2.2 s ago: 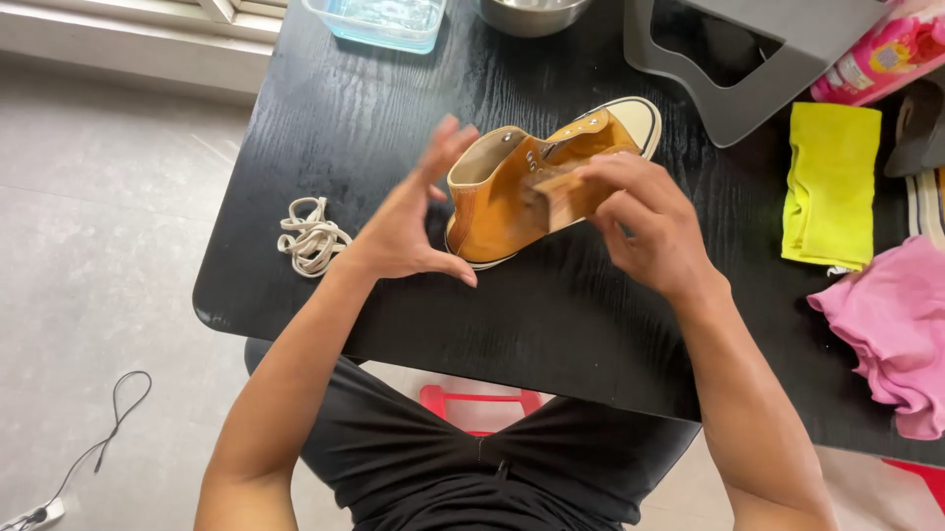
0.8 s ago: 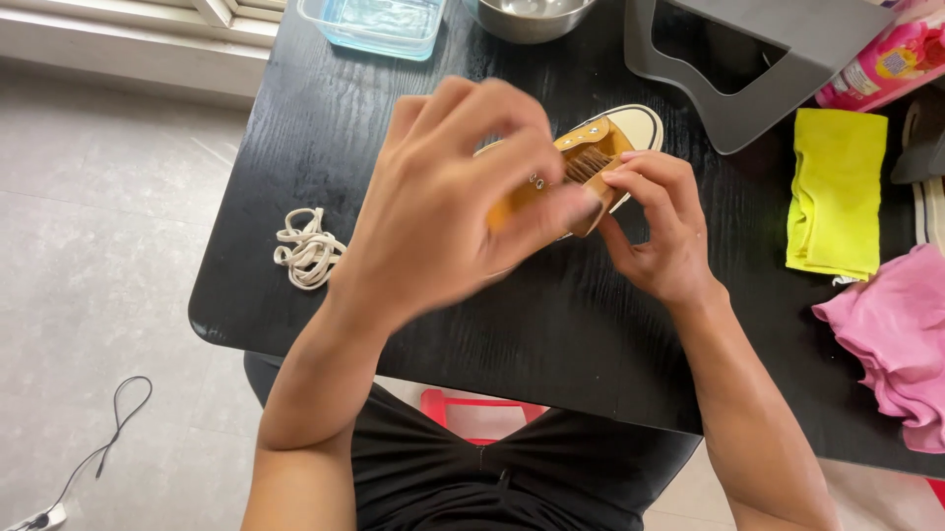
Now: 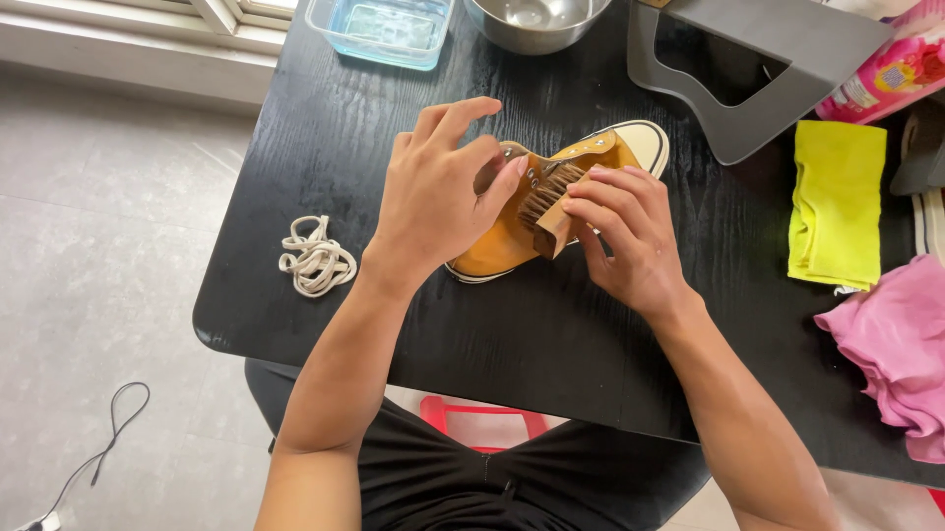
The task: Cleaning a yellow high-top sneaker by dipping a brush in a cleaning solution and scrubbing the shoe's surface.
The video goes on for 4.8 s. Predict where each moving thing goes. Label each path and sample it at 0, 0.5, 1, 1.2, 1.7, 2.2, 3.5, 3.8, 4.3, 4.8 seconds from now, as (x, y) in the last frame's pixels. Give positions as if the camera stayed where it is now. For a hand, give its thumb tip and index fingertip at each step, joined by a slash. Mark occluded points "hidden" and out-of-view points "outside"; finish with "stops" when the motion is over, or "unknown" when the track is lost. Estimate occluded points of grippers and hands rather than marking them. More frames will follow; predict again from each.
yellow high-top sneaker: (549, 201) (564, 191) stops
wooden brush with brown bristles: (561, 211) (573, 209) (571, 231) (549, 222) (565, 218) (567, 218) (627, 194) (659, 192) (633, 198) (603, 217)
left hand: (520, 163)/(494, 178) (548, 170)/(538, 188) (540, 156)/(533, 175) (538, 155)/(534, 174) (537, 156)/(532, 176) (533, 154)/(526, 177) (533, 158)/(524, 181) stops
right hand: (572, 212)/(564, 202) (584, 208)/(583, 197) (596, 233)/(574, 215) (565, 218)/(559, 207) (587, 218)/(567, 200) (578, 245)/(572, 197) (614, 215)/(642, 172) (634, 206)/(670, 174) (611, 221)/(641, 191) (582, 243)/(610, 206)

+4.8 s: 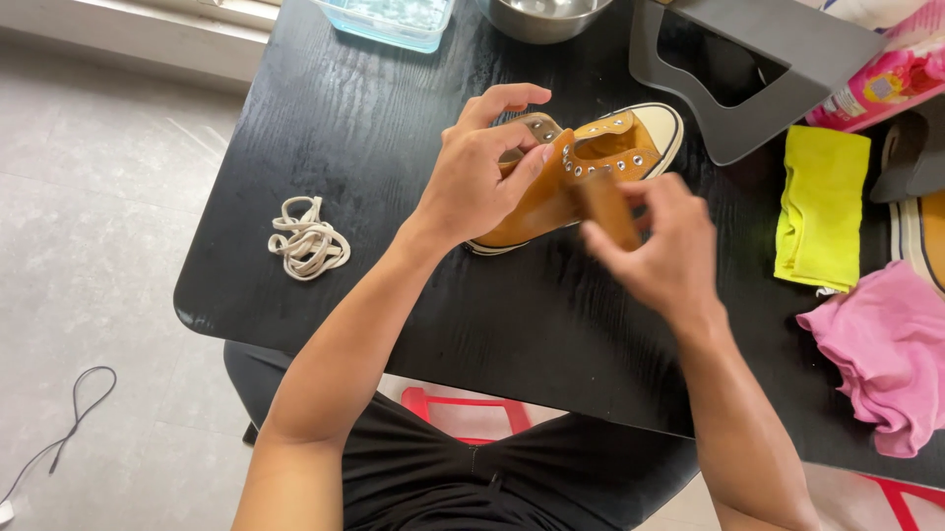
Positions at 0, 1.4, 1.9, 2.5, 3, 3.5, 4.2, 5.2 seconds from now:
wooden brush with brown bristles: (605, 211) (549, 248) (619, 200) (541, 250) (540, 249) (542, 242) (625, 185) (581, 218)
right hand: (584, 235)/(612, 199) (536, 276)/(559, 232) (602, 224)/(614, 179) (556, 245)/(534, 233) (561, 241)/(532, 230) (567, 236)/(539, 222) (647, 206)/(630, 167) (590, 223)/(585, 196)

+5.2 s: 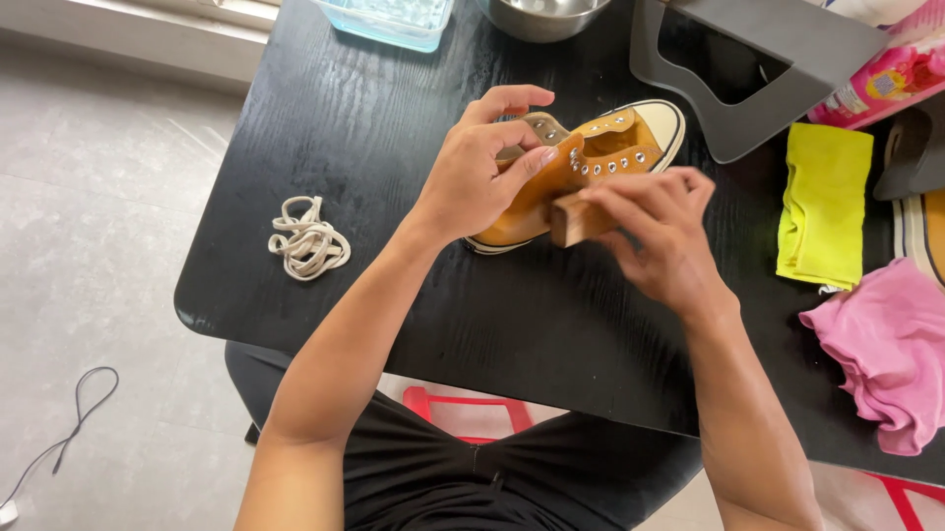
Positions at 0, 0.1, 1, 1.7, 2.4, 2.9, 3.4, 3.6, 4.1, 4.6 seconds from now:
wooden brush with brown bristles: (583, 217) (595, 193) (621, 190) (654, 180) (672, 175) (613, 192) (609, 187) (550, 247) (636, 172) (618, 188)
left hand: (550, 152)/(537, 171) (551, 152)/(539, 173) (551, 151)/(540, 172) (510, 253)/(515, 95) (497, 277)/(506, 201) (492, 280)/(499, 204) (494, 284)/(498, 207) (497, 285)/(503, 206) (495, 283)/(500, 207) (492, 282)/(495, 211)
right hand: (592, 221)/(587, 195) (598, 199)/(598, 181) (619, 224)/(626, 174) (645, 204)/(662, 147) (651, 203)/(678, 144) (608, 235)/(611, 170) (613, 231)/(607, 176) (568, 265)/(551, 229) (637, 211)/(639, 162) (620, 219)/(617, 174)

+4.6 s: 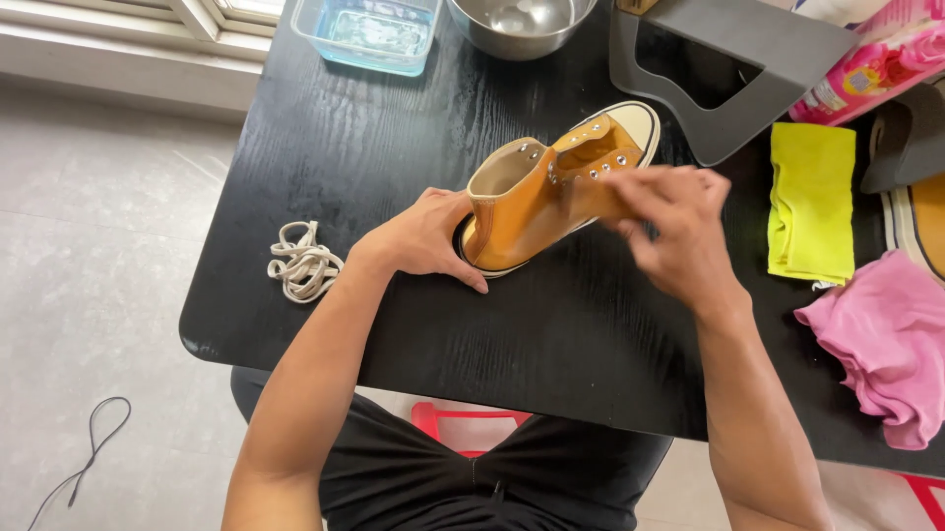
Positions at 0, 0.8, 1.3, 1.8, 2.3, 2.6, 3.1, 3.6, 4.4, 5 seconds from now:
wooden brush with brown bristles: (602, 199) (499, 284) (534, 247) (606, 182) (557, 214) (572, 225) (564, 230) (632, 172) outside (394, 18)
left hand: (485, 297)/(485, 227) (483, 291)/(483, 228) (482, 297)/(481, 230) (537, 203)/(522, 168) (523, 183)/(524, 192) (527, 184)/(528, 195) (527, 184)/(528, 192) (505, 183)/(521, 167) (485, 152)/(481, 172) (490, 160)/(486, 170)
right hand: (608, 229)/(600, 187) (519, 275)/(507, 265) (550, 248)/(539, 222) (627, 188)/(629, 171) (563, 218)/(558, 211) (594, 218)/(573, 206) (587, 227)/(567, 208) (621, 196)/(652, 147) outside (431, 8)/(414, 9)

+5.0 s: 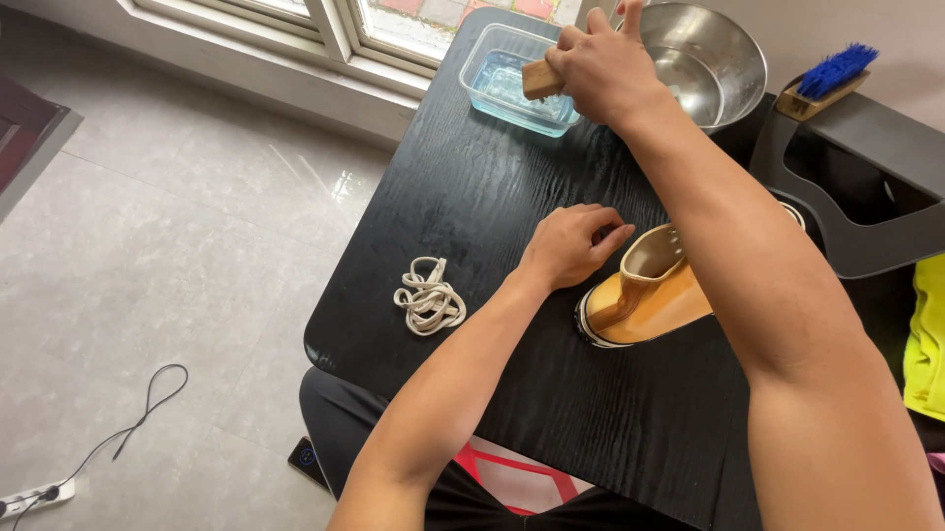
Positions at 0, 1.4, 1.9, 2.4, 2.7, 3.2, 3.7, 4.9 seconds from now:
yellow high-top sneaker: (676, 277) (676, 277) (676, 277) (676, 277) (676, 277) (708, 285) (702, 277) (714, 282)
wooden brush with brown bristles: (546, 78) (580, 42) (649, 94) (748, 166) (830, 226) (690, 311) (696, 313) (685, 317)
left hand: (628, 229)/(617, 236) (626, 236)/(616, 240) (628, 238)/(621, 238) (635, 232)/(614, 242) (622, 206)/(627, 206) (672, 267)/(640, 283) (672, 265)/(646, 289) (667, 272)/(668, 291)
right hand: (585, 75)/(567, 73) (584, 45)/(618, 38) unknown

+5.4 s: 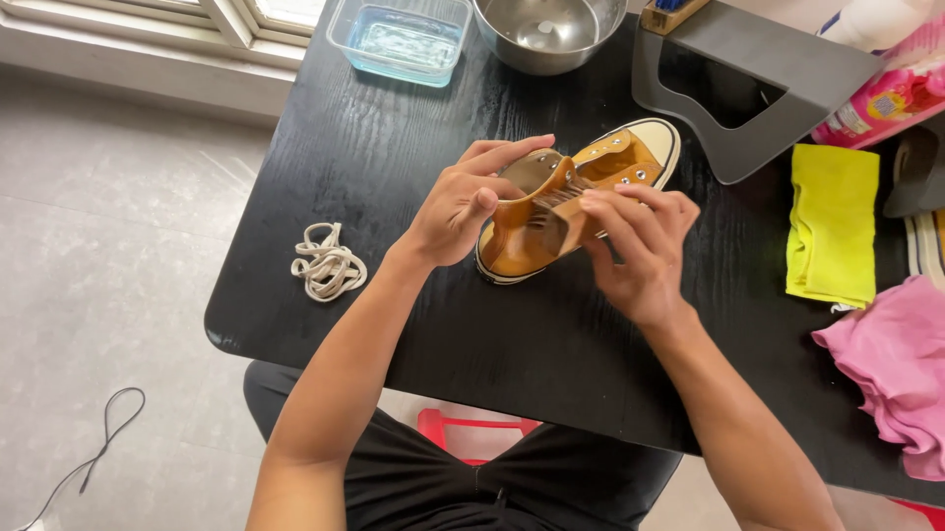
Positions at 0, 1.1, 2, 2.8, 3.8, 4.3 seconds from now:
wooden brush with brown bristles: (573, 220) (556, 246) (545, 253) (539, 266) (586, 217) (585, 207)
left hand: (492, 191)/(533, 219) (509, 232)/(537, 221) (530, 202)/(512, 231) (528, 196)/(506, 227) (512, 236)/(515, 222) (507, 226)/(501, 225)
right hand: (573, 236)/(574, 214) (560, 249)/(561, 234) (551, 264)/(548, 244) (550, 271)/(549, 252) (567, 241)/(591, 209) (577, 220)/(594, 196)

